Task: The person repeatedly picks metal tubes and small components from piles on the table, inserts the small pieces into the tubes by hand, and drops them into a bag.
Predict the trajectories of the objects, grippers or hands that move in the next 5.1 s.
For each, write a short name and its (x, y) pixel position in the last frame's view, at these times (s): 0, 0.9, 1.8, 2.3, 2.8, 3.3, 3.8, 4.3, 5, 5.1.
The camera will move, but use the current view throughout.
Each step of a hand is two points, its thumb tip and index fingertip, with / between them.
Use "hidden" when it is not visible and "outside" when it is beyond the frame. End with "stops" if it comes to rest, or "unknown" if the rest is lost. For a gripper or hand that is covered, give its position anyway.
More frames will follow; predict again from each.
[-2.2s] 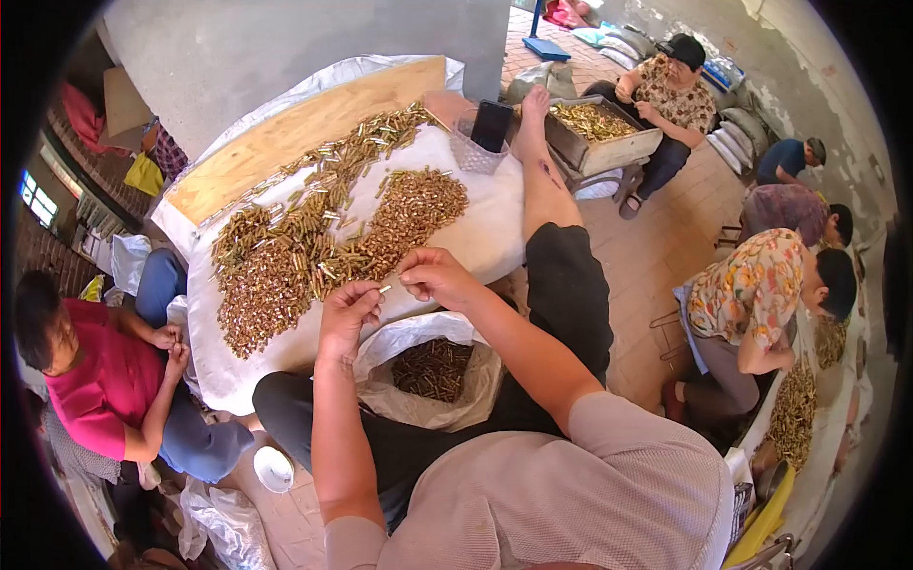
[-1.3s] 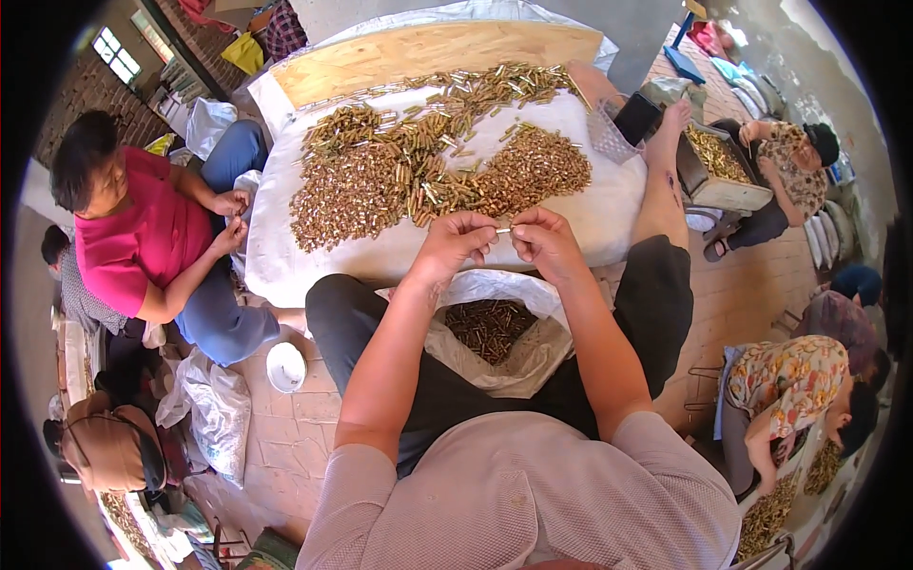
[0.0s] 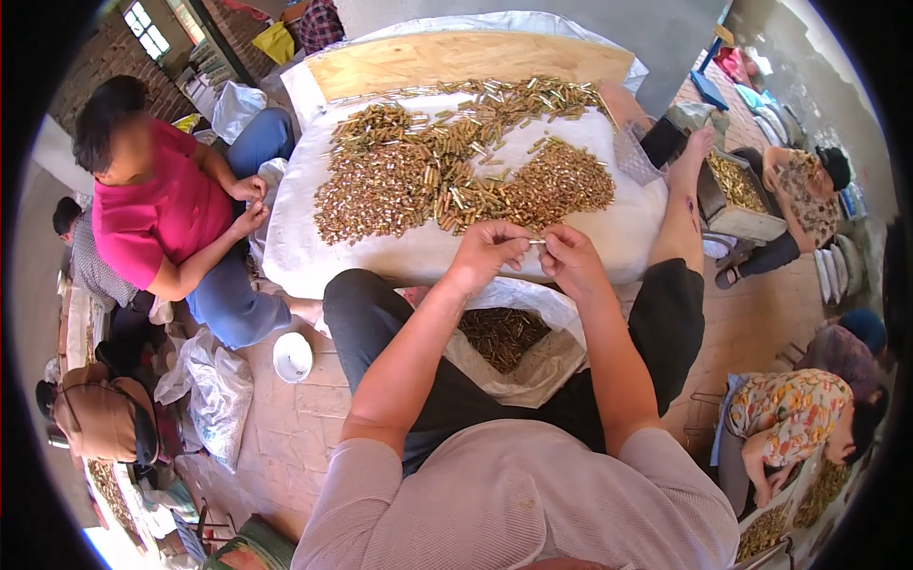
brass metal tube: (536, 242) (542, 244) (507, 260) hidden hidden hidden hidden hidden hidden hidden
brass metal tube: hidden hidden hidden hidden (478, 212) (513, 231) (521, 235) (529, 241) (536, 242) (539, 243)
left hand: (527, 242)/(531, 238) (532, 245)/(536, 241) (483, 228)/(480, 223) (439, 206)/(432, 201) (475, 216)/(471, 214) (508, 237)/(507, 233) (516, 243)/(516, 238) (523, 246)/(523, 244) (526, 246)/(527, 241) (528, 249)/(530, 246)
right hand: (549, 232)/(545, 233) (555, 238)/(556, 241) (522, 256)/(520, 256) (506, 303)/(507, 299) (573, 232)/(570, 228) (572, 237)/(569, 232) (555, 234)/(555, 227) (543, 241)/(540, 233) (546, 239)/(543, 237) (550, 237)/(547, 238)

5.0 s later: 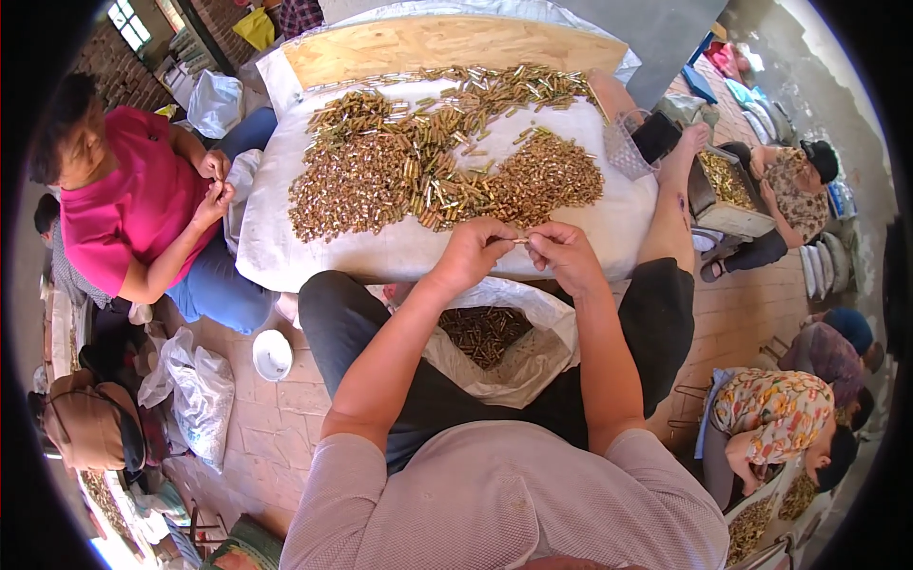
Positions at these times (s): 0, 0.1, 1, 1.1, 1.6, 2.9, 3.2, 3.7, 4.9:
brass metal tube: hidden hidden hidden hidden hidden (442, 205) (452, 204) (470, 207) (510, 241)
left hand: (510, 245)/(511, 239) (512, 248)/(515, 245) (521, 248)/(525, 245) (519, 246)/(523, 242) (517, 245)/(521, 241) (436, 209)/(432, 208) (449, 207)/(451, 201) (472, 212)/(471, 200) (500, 227)/(497, 225)
right hand: (531, 237)/(528, 235) (536, 236)/(533, 237) (543, 237)/(535, 236) (544, 236)/(533, 233) (539, 235)/(531, 236) (553, 231)/(555, 230) (553, 231)/(552, 225) (543, 233)/(542, 230) (522, 235)/(520, 233)

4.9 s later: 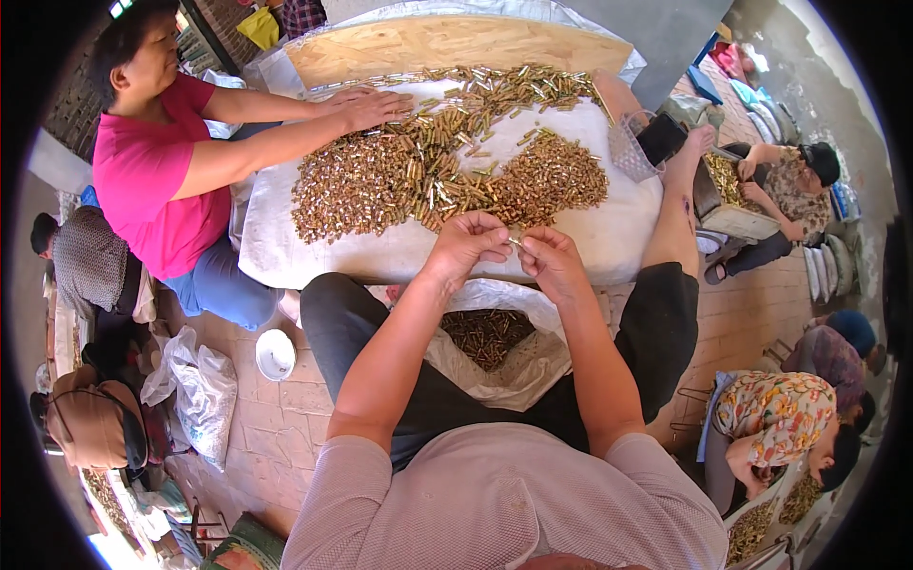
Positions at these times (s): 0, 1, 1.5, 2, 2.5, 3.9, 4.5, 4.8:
brass metal tube: hidden hidden hidden hidden (471, 208) (509, 235) (520, 242) (484, 291)
left hand: (504, 228)/(501, 227) (511, 228)/(510, 227) (448, 212)/(446, 202) (457, 209)/(450, 202) (475, 209)/(475, 200) (501, 223)/(499, 222) (510, 227)/(510, 227) (452, 215)/(437, 210)
right hand: (526, 237)/(524, 234) (534, 231)/(527, 228) (489, 296)/(487, 294) (560, 224)/(560, 219) (558, 224)/(558, 222) (520, 234)/(521, 234) (531, 240)/(531, 239) (500, 284)/(499, 281)

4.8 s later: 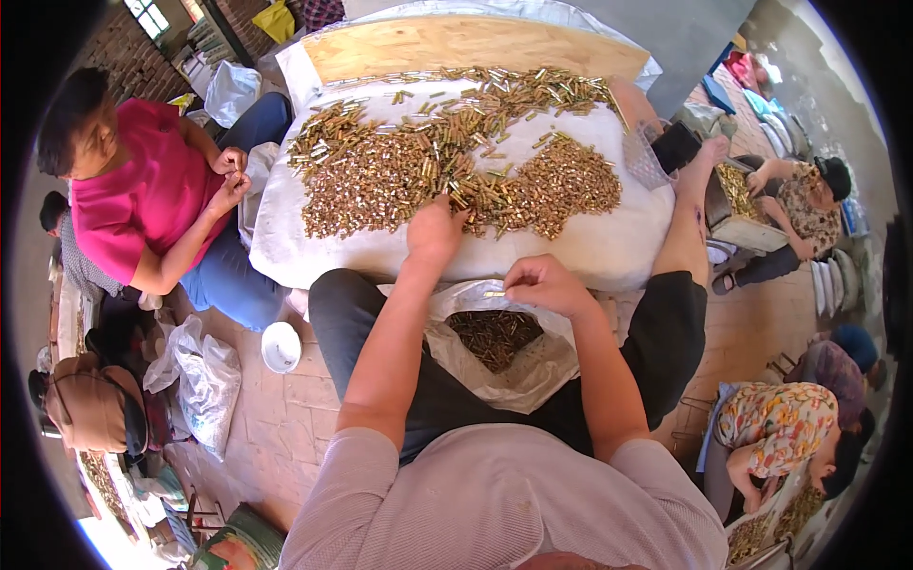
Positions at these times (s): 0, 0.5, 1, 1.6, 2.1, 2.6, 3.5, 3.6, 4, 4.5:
brass metal tube: hidden hidden (490, 215) (522, 237) (528, 239) (531, 243) (536, 245) (534, 246) (494, 292) hidden
left hand: (465, 215)/(451, 210) (455, 216)/(449, 203) (486, 222)/(488, 213) (517, 242)/(521, 235) (522, 244)/(526, 237) (523, 246)/(528, 240) (530, 250)/(535, 245) (525, 250)/(530, 244) (449, 211)/(440, 205) (435, 212)/(431, 206)
right hand: (511, 287)/(510, 284) (560, 242)/(559, 236) (562, 242)/(560, 236) (547, 233)/(547, 228) (541, 237)/(538, 232) (544, 236)/(539, 235) (549, 238)/(543, 242) (547, 237)/(541, 241) (512, 280)/(512, 280) (565, 238)/(566, 233)

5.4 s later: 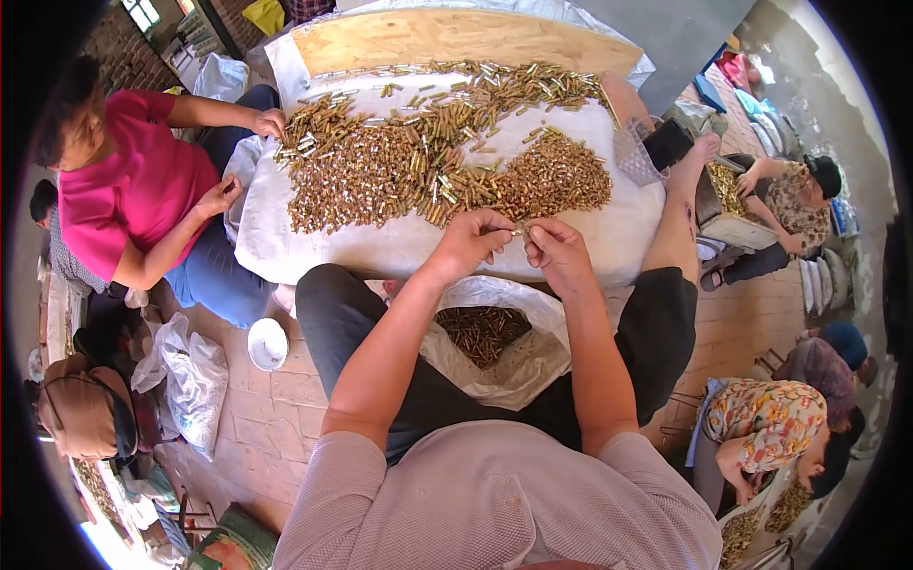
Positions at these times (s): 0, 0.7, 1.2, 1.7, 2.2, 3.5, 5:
brass metal tube: hidden hidden hidden hidden hidden (501, 230) (524, 239)
left hand: (508, 236)/(511, 231) (513, 239)/(517, 234) (520, 239)/(524, 235) (436, 212)/(433, 210) (441, 216)/(436, 212) (490, 228)/(496, 224) (511, 238)/(519, 236)
right hand: (537, 228)/(532, 225) (537, 231)/(533, 232) (540, 231)/(535, 233) (522, 275)/(522, 274) (551, 239)/(551, 231) (531, 229)/(525, 227) (538, 233)/(532, 234)

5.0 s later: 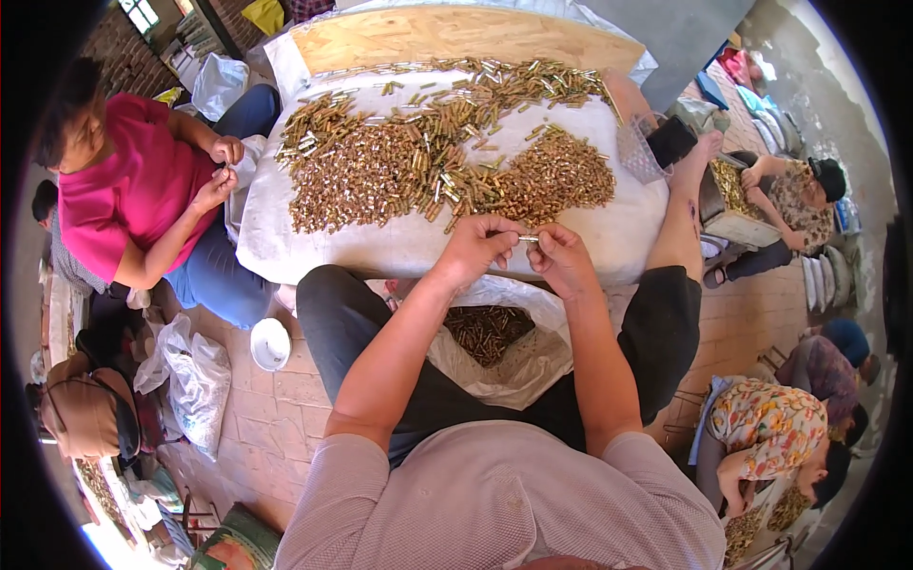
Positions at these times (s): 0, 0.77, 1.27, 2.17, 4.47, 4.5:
left hand: (514, 236)/(522, 234) (440, 211)/(427, 213) (445, 217)/(435, 216) (500, 234)/(505, 230) (456, 213)/(452, 209) (460, 215)/(458, 211)
right hand: (541, 232)/(535, 232) (560, 238)/(560, 235) (558, 223)/(561, 219) (533, 225)/(529, 223) (550, 235)/(549, 226) (550, 234)/(549, 225)

